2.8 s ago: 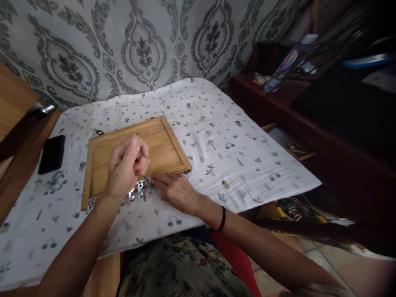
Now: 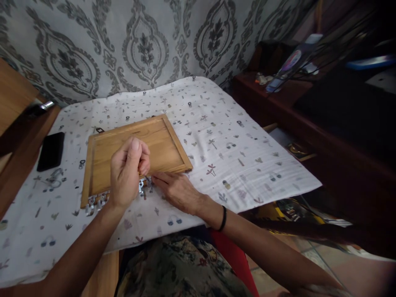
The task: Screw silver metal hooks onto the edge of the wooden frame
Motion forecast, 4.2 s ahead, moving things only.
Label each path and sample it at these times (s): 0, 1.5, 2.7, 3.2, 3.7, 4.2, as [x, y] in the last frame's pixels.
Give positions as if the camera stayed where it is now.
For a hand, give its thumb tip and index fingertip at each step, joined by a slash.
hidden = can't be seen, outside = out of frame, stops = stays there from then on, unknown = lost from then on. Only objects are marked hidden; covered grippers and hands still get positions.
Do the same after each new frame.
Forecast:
yellow and black screwdriver: [141, 174] [139, 164] [141, 162] [141, 164] [132, 164] hidden
left hand: [141, 135]/[147, 157] [135, 174]/[142, 175] [146, 192]/[146, 181] [150, 194]/[147, 183] [152, 189]/[148, 182] [153, 190]/[148, 183]
right hand: [159, 186]/[152, 182] [130, 172]/[139, 176] [130, 169]/[140, 174] [132, 162]/[132, 160] [133, 153]/[127, 155] unknown

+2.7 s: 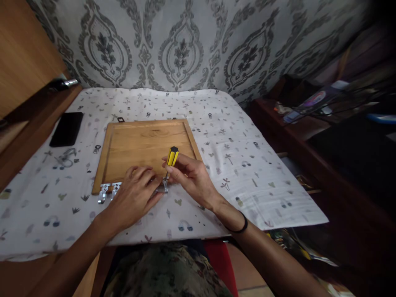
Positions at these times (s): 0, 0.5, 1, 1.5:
right hand: [163, 167]/[166, 173] [170, 161]/[162, 158] [180, 152]/[166, 152] unknown

